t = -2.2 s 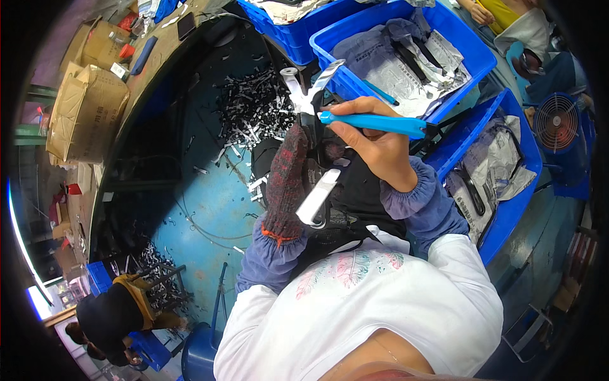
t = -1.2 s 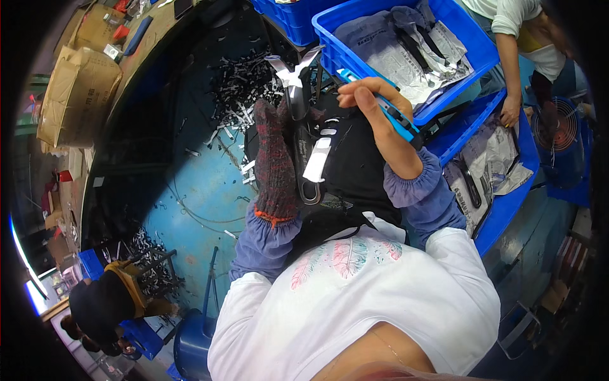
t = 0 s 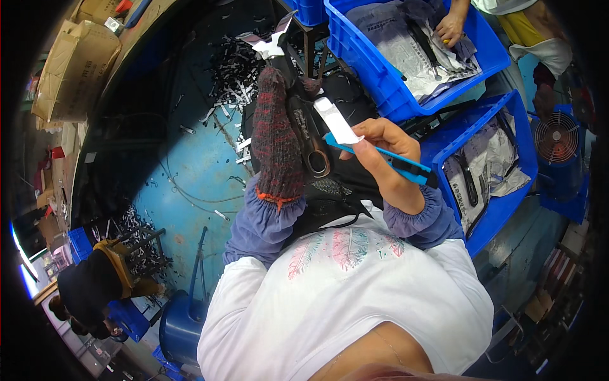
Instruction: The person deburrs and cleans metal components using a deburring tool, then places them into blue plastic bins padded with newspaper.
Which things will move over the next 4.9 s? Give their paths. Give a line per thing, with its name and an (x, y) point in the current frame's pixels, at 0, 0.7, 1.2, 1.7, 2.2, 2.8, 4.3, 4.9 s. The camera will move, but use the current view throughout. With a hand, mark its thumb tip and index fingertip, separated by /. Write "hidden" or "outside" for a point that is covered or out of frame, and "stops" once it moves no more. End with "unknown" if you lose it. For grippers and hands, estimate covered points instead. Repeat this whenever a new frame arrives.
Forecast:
blue utility knife: (381, 157) (406, 114) (419, 115) (399, 108) (363, 183) (384, 162) (466, 141) (416, 54)
forked black and steel handle: (297, 105) (341, 112) (351, 108) (340, 102) (300, 84) (299, 101) (281, 91) (336, 115)
white tape strip: (336, 121) (385, 166) (384, 175) (384, 151) (344, 100) (339, 87) (327, 77) (399, 31)
left hand: (264, 77)/(301, 76) (326, 99)/(340, 80) (340, 132)/(349, 98) (339, 98)/(338, 81) (301, 94)/(288, 66) (270, 79)/(301, 76) (259, 77)/(273, 68) (319, 95)/(343, 98)
right hand: (356, 144)/(348, 135) (378, 104)/(381, 79) (392, 103)/(392, 84) (371, 88)/(371, 75) (339, 159)/(341, 146) (347, 172)/(346, 149) (474, 177)/(478, 141) (397, 35)/(406, 33)

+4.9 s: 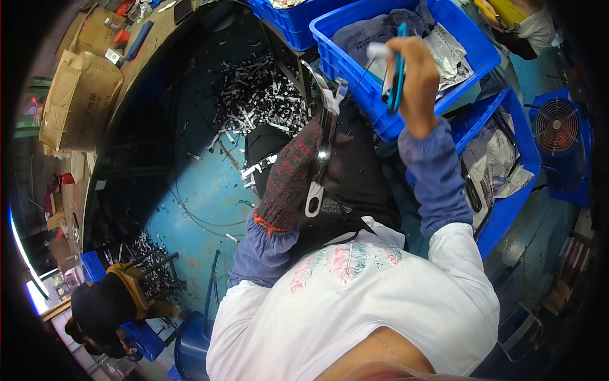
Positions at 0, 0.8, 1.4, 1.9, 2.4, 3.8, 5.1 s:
blue utility knife: (397, 71) (375, 117) (359, 149) (356, 176) (372, 167) (384, 142) (403, 45)
forked black and steel handle: (324, 143) (282, 147) (277, 116) (275, 136) (300, 139) (377, 181) hidden
forked black and steel handle: (409, 52) (409, 52) (409, 52) (409, 52) (409, 52) (409, 52) (398, 40)
left hand: (305, 126)/(332, 124) (258, 141)/(303, 160) (276, 116)/(281, 97) (235, 117)/(268, 100) (264, 110)/(308, 112) (360, 160)/(367, 149) (341, 120)/(351, 127)
right hand: (376, 56)/(384, 52) (295, 130)/(293, 119) (339, 144)/(330, 138) (324, 189)/(326, 162) (347, 166)/(337, 143) (395, 160)/(391, 152) (402, 54)/(405, 43)

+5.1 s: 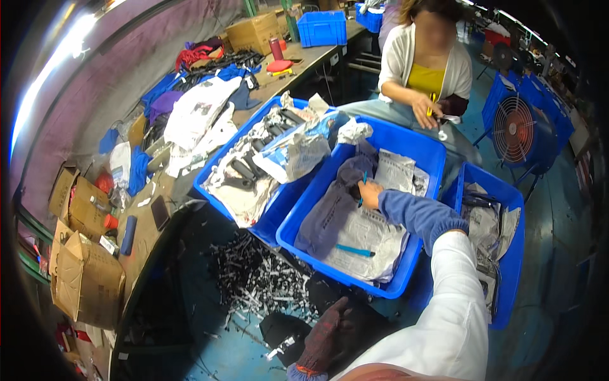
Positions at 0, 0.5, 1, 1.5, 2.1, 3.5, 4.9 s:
blue utility knife: (363, 189) (371, 263) (320, 344) (515, 178) (370, 344) (355, 319) (354, 335)
forked black and steel handle: (356, 190) (348, 265) (316, 325) (330, 348) (310, 356) (319, 357) (312, 358)
left hand: (334, 313)/(346, 303) (311, 284)/(332, 268) (282, 312)/(298, 300) (318, 339)/(341, 327) (327, 353)/(308, 335) (335, 355)/(320, 338) (295, 353)/(304, 335)
right hand: (365, 198)/(363, 186) (359, 272)/(350, 263) (328, 344)/(326, 343) (486, 168)/(483, 163) (336, 354)/(334, 343) (337, 334)/(330, 325) (329, 338)/(320, 336)

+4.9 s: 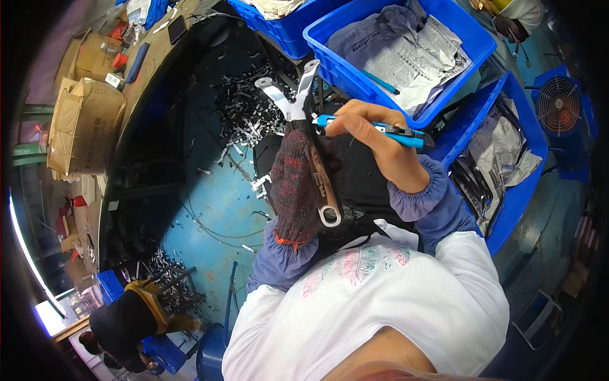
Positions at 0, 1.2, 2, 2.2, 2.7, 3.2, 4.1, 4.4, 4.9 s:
blue utility knife: (376, 130) (374, 151) (367, 152) (358, 210) (393, 156) (386, 125) (383, 145) (353, 156) (498, 167)
forked black and steel handle: (312, 152) (324, 156) (314, 127) (271, 133) (306, 143) (331, 117) (277, 126) (288, 124) (296, 136)
left hand: (291, 148)/(308, 131) (308, 145)/(309, 116) (317, 146)/(301, 113) (275, 135)/(239, 111) (288, 123)/(309, 108) (341, 137)/(328, 98) (246, 115)/(256, 91) (261, 122)/(263, 92) (268, 121)/(283, 96)
right hand: (345, 122)/(332, 122) (348, 139)/(344, 118) (340, 138)/(337, 122) (335, 196)/(332, 184) (360, 152)/(348, 139) (339, 101)/(357, 104) (362, 148)/(364, 118) (327, 164)/(336, 160) (468, 135)/(482, 128)

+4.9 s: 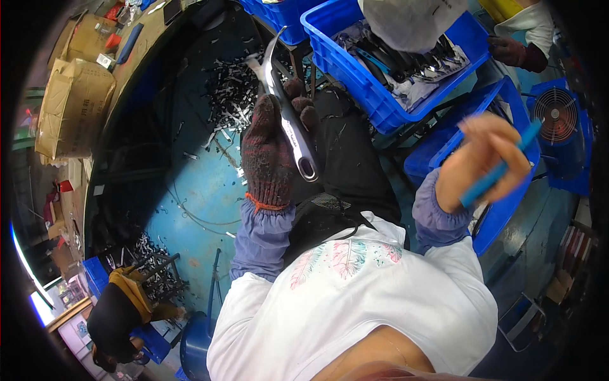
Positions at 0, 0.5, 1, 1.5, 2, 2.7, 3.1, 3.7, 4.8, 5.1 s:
blue utility knife: (500, 167) (434, 132) (486, 161) (468, 181) (378, 74) (409, 105) (388, 167) (563, 81) (364, 117) (364, 101)
forked black and steel handle: (288, 119) (397, 93) (474, 150) (481, 159) hidden hidden hidden hidden hidden hidden
forked handle with white tape: hidden (383, 74) (383, 74) (383, 74) (364, 67) (353, 70) (326, 127) (330, 164) (303, 123) (311, 121)
left hand: (259, 102)/(278, 77) (379, 137)/(378, 109) (382, 121)/(382, 110) (362, 121)/(366, 116) (329, 112)/(338, 108) (335, 80)/(351, 67) (294, 91)/(324, 87) (320, 179)/(321, 157) (322, 145)/(301, 114) (323, 145)/(304, 119)
right hand: (471, 131)/(485, 126) (407, 132)/(427, 109) (474, 160)/(484, 155) (457, 186)/(465, 181) (371, 88)/(375, 79) (385, 135)/(389, 92) (364, 165)/(361, 160) (557, 55)/(549, 51) (334, 126)/(331, 104) (346, 107)/(336, 98)

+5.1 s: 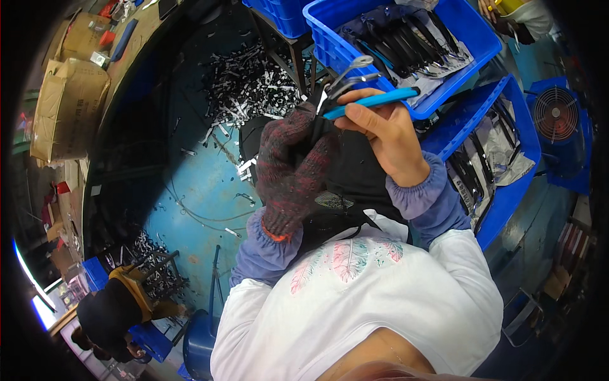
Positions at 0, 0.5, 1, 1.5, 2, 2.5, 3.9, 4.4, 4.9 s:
blue utility knife: (371, 102) (369, 98) (375, 105) (376, 77) (375, 114) (354, 216) (354, 211) (371, 219) (362, 201)
forked handle with white tape: (317, 124) (318, 128) (307, 146) (312, 145) (314, 142) (254, 124) (268, 129) (318, 154) (336, 151)
left hand: (328, 146)/(308, 120) (327, 155)/(309, 122) (273, 128)/(316, 120) (284, 142)/(312, 126) (285, 133)/(310, 117) (219, 108)/(239, 90) (249, 128)/(227, 103) (305, 125)/(334, 126) (337, 149)/(336, 115)
right hand: (352, 108)/(341, 97) (358, 99)/(344, 95) (330, 117)/(330, 98) (359, 77)/(349, 74) (353, 100)/(332, 94) (330, 220)/(318, 215) (333, 202)/(329, 186) (344, 222)/(335, 217) (336, 215)/(340, 203)

